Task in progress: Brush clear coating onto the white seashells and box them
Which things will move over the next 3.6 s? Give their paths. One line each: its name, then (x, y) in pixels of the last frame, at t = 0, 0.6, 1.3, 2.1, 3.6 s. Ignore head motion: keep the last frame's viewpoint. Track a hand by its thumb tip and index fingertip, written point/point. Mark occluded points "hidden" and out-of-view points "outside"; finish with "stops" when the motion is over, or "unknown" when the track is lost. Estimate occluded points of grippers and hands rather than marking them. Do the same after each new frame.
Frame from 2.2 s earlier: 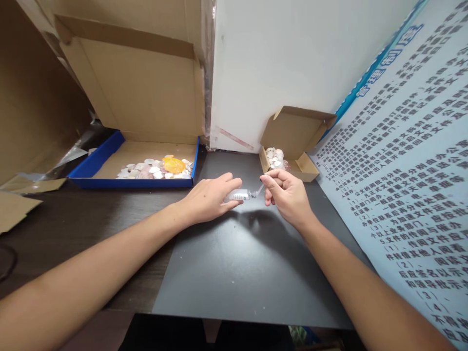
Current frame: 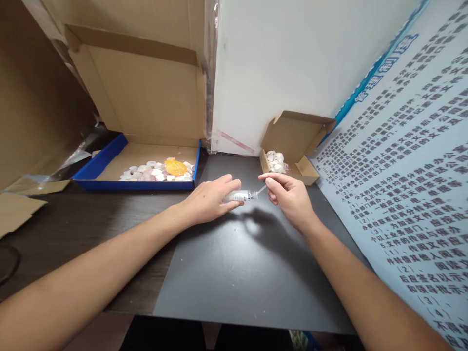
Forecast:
small clear coating bottle: (240, 196) (238, 193) (238, 189) (236, 190) (235, 167)
left hand: (241, 203)/(234, 197) (241, 200)/(234, 197) (240, 197)/(232, 194) (234, 195)/(230, 191) (224, 179)/(227, 174)

